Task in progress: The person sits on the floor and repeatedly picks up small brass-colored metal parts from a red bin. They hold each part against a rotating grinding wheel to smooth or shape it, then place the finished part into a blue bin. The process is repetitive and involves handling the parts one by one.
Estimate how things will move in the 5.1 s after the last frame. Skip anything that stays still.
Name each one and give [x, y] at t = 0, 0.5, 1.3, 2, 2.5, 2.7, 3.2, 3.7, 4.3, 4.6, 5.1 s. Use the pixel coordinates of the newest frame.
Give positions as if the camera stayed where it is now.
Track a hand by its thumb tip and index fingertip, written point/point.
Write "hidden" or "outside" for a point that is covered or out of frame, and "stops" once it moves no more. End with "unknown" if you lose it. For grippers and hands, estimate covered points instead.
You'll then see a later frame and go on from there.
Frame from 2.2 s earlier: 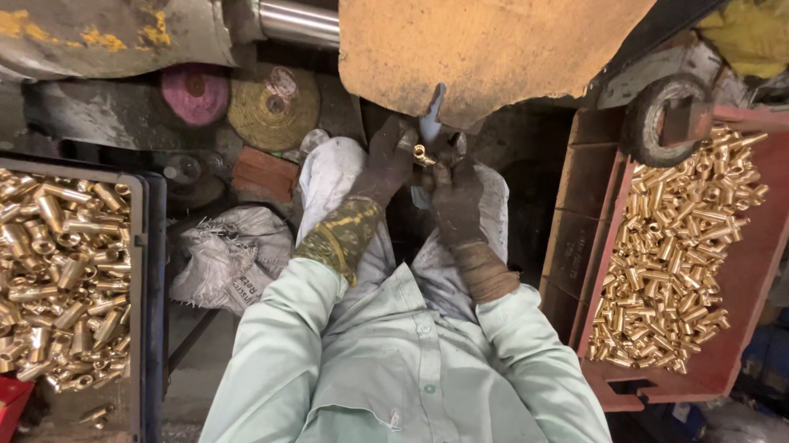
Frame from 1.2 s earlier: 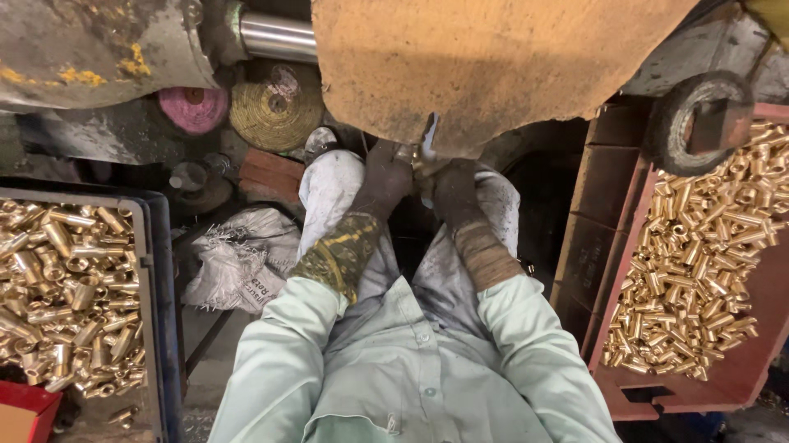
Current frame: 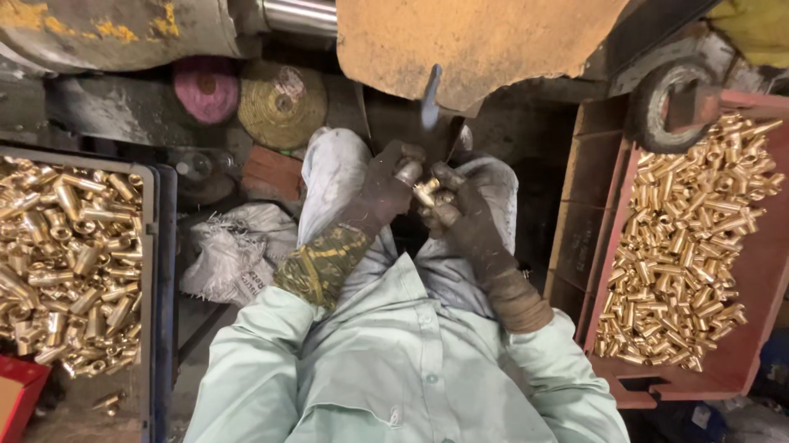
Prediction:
brass tee fitting: [427, 192] [425, 157] [420, 148] [423, 152] [415, 146] [426, 150] [423, 262] [412, 260] [423, 141] [408, 150] hidden
left hand: [414, 165]/[417, 154] [406, 127]/[421, 137] [408, 128]/[421, 139] [406, 129]/[417, 136] [408, 136]/[419, 144] [418, 137]/[425, 142] [399, 256]/[421, 246] [395, 238]/[407, 226] [409, 116]/[413, 123] [408, 155]/[415, 148] [108, 247]/[93, 249]
right hand: [437, 199]/[436, 170] [439, 160]/[434, 143] [437, 161]/[436, 153] [430, 154]/[428, 140] [434, 180]/[441, 169] [439, 153]/[430, 144] [446, 270]/[461, 231] [431, 265]/[451, 212] [434, 147]/[437, 134] [417, 168]/[424, 147] [417, 208]/[410, 188]

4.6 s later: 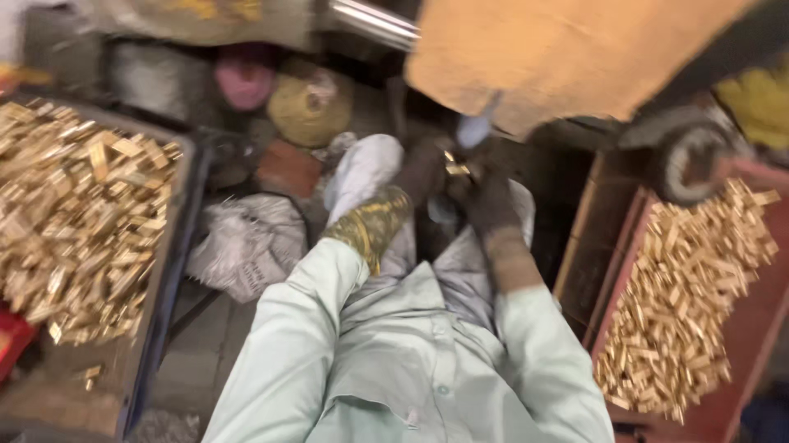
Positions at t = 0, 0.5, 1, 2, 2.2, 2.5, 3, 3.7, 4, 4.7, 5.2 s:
reddish-brown polishing compound bar: [704, 160] hidden hidden [491, 201] [478, 187] [484, 179] [722, 187] [738, 183] stops
brass tee fitting: hidden hidden hidden hidden hidden hidden hidden hidden hidden [658, 308] [496, 260]
left hand: [457, 171]/[464, 166] [145, 186]/[130, 185] [134, 160]/[108, 157] [475, 201]/[473, 196] [463, 185]/[464, 183] [469, 176]/[471, 176] [403, 198]/[409, 168] [353, 173]/[344, 144] [342, 165]/[336, 140] [429, 217]/[438, 187] [478, 269]/[495, 232]
right hand: [459, 186]/[470, 167] [462, 224]/[458, 203] [599, 249]/[618, 227] [487, 206]/[490, 185] [463, 207]/[463, 184] [479, 185]/[475, 171] [718, 191]/[779, 179] [607, 306]/[625, 283] [594, 302]/[608, 276] [657, 313]/[727, 310] [497, 279]/[522, 241]

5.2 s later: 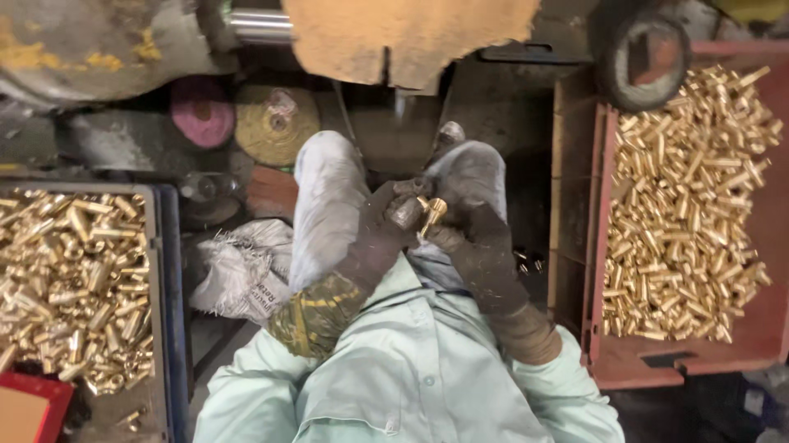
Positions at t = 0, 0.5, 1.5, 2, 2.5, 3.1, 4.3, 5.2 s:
brass tee fitting: [430, 215] [412, 185] [407, 144] [401, 158] [411, 132] [410, 152] [399, 173] [413, 166]
left hand: [423, 230]/[426, 191] [390, 181]/[398, 170] [394, 133]/[393, 135] [390, 132]/[393, 134] [395, 135]/[391, 136] [392, 131]/[397, 138] [389, 135]/[399, 143] [404, 167]/[400, 159]
right hand: [429, 231]/[441, 188] [413, 196]/[412, 166] [410, 145]/[415, 138] [418, 174]/[414, 174] [410, 132]/[412, 121] [413, 154]/[411, 146] [443, 179]/[442, 173] [422, 161]/[417, 159]

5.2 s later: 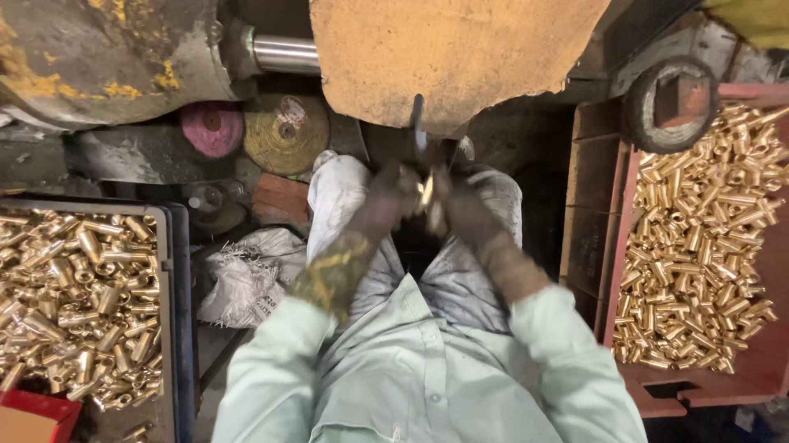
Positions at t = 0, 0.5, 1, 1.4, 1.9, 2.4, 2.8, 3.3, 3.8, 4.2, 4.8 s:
brass tee fitting: [425, 190] [420, 211] [420, 170] [418, 169] [414, 173] [414, 162] [428, 213] [421, 169] [425, 169] [421, 162] [435, 252]
left hand: [417, 191]/[412, 182] [405, 190]/[407, 183] [409, 148]/[409, 145] [406, 154]/[407, 140] [405, 168]/[405, 160] [406, 150]/[410, 148] [402, 183]/[408, 189] [410, 151]/[423, 162] [407, 143]/[430, 150] [405, 145]/[424, 156] [437, 267]/[427, 245]
right hand: [436, 187]/[429, 181] [436, 218]/[431, 196] [437, 185]/[436, 177] [426, 183]/[419, 185] [427, 195]/[427, 200] [420, 185]/[424, 177] [441, 219]/[436, 188] [437, 179]/[433, 170] [437, 177]/[437, 170] [437, 172]/[434, 167] [422, 267]/[427, 222]

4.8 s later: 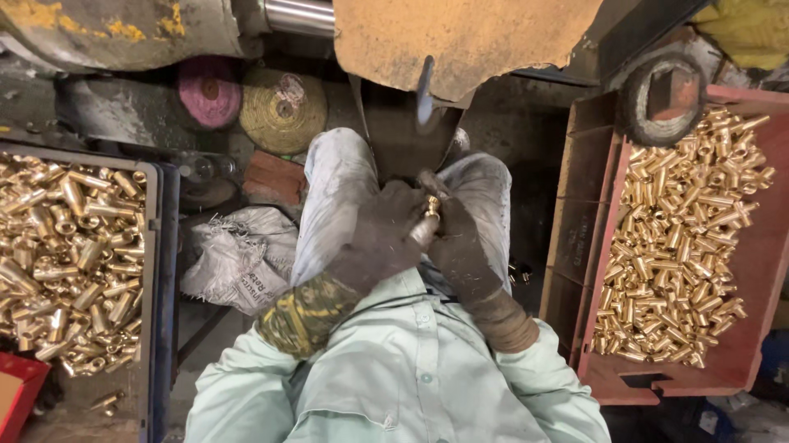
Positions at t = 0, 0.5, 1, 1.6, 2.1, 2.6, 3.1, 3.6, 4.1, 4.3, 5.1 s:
brass tee fitting: [432, 206] [419, 143] [412, 144] [410, 133] [410, 127] [429, 184] [412, 144] [410, 138] [417, 139] [416, 137] [419, 133]
left hand: [432, 220]/[423, 200] [404, 129]/[409, 131] [402, 143]/[403, 145] [400, 130]/[405, 133] [406, 142]/[403, 134] [410, 186]/[410, 178] [400, 120]/[403, 117] [401, 130]/[406, 133] [404, 117]/[408, 111] [405, 120]/[412, 122] [399, 122]/[394, 112]
right hand: [417, 221]/[426, 174] [405, 153]/[408, 152] [407, 144]/[406, 147] [405, 142]/[406, 142] [407, 140]/[407, 144] [422, 194]/[429, 166] [410, 149]/[420, 139] [414, 144]/[412, 148] [412, 147]/[422, 139] [412, 142]/[421, 141] [415, 139]/[424, 112]

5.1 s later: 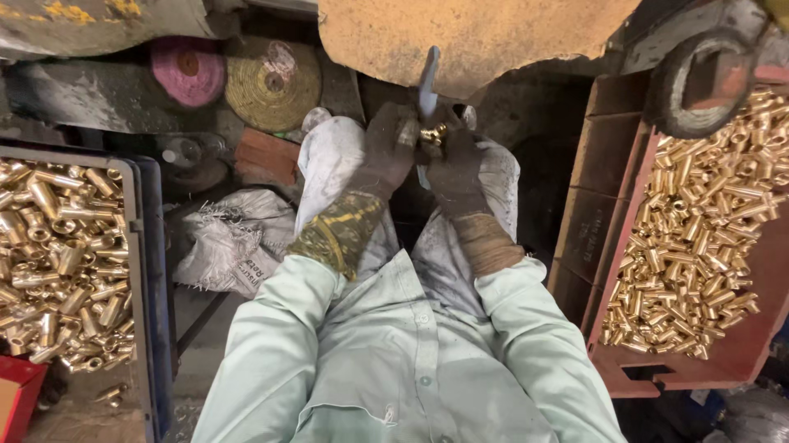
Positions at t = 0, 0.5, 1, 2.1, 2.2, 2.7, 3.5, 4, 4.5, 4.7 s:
reddish-brown polishing compound bar: [716, 81] [716, 81] [716, 81] hidden hidden hidden [548, 155] [426, 159] [676, 104] [658, 74]
brass tee fitting: [433, 134] [430, 137] [427, 141] [419, 166] [294, 122] hidden hidden hidden hidden hidden
left hand: [412, 122]/[406, 110] [411, 121]/[416, 120] [410, 142]/[408, 127] [392, 157]/[391, 148] [271, 127]/[266, 119] [79, 244]/[37, 245] [424, 216]/[428, 179] [412, 153]/[415, 162] [377, 212]/[387, 195] [368, 217]/[380, 206]
right hand: [429, 141]/[440, 112] [425, 143]/[430, 143] [426, 158]/[418, 153] [477, 232]/[475, 214] [529, 278]/[523, 271] [507, 223]/[500, 208] [531, 207]/[553, 161] [418, 169]/[434, 136] [671, 111]/[686, 102] [678, 74]/[704, 81]

